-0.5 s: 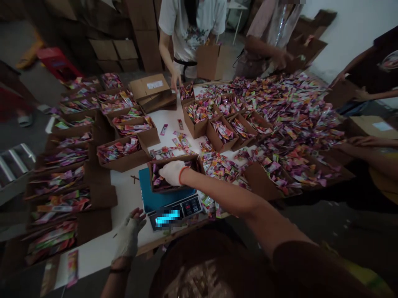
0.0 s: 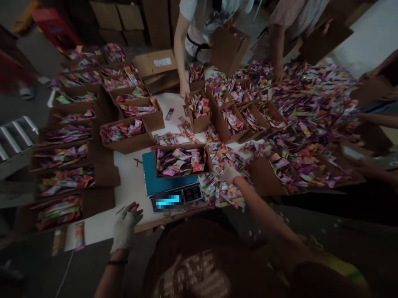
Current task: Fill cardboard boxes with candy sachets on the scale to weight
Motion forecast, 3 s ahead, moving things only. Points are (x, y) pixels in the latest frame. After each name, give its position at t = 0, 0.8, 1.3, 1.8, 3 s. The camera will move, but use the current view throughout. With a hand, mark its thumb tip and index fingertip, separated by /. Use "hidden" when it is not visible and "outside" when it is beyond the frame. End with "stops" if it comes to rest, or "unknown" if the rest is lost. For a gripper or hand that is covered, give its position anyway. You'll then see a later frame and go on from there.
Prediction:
left hand: (138, 206)/(134, 205) (167, 162)/(166, 166) (133, 192)/(133, 191) (137, 194)/(138, 191) (148, 152)/(150, 153)

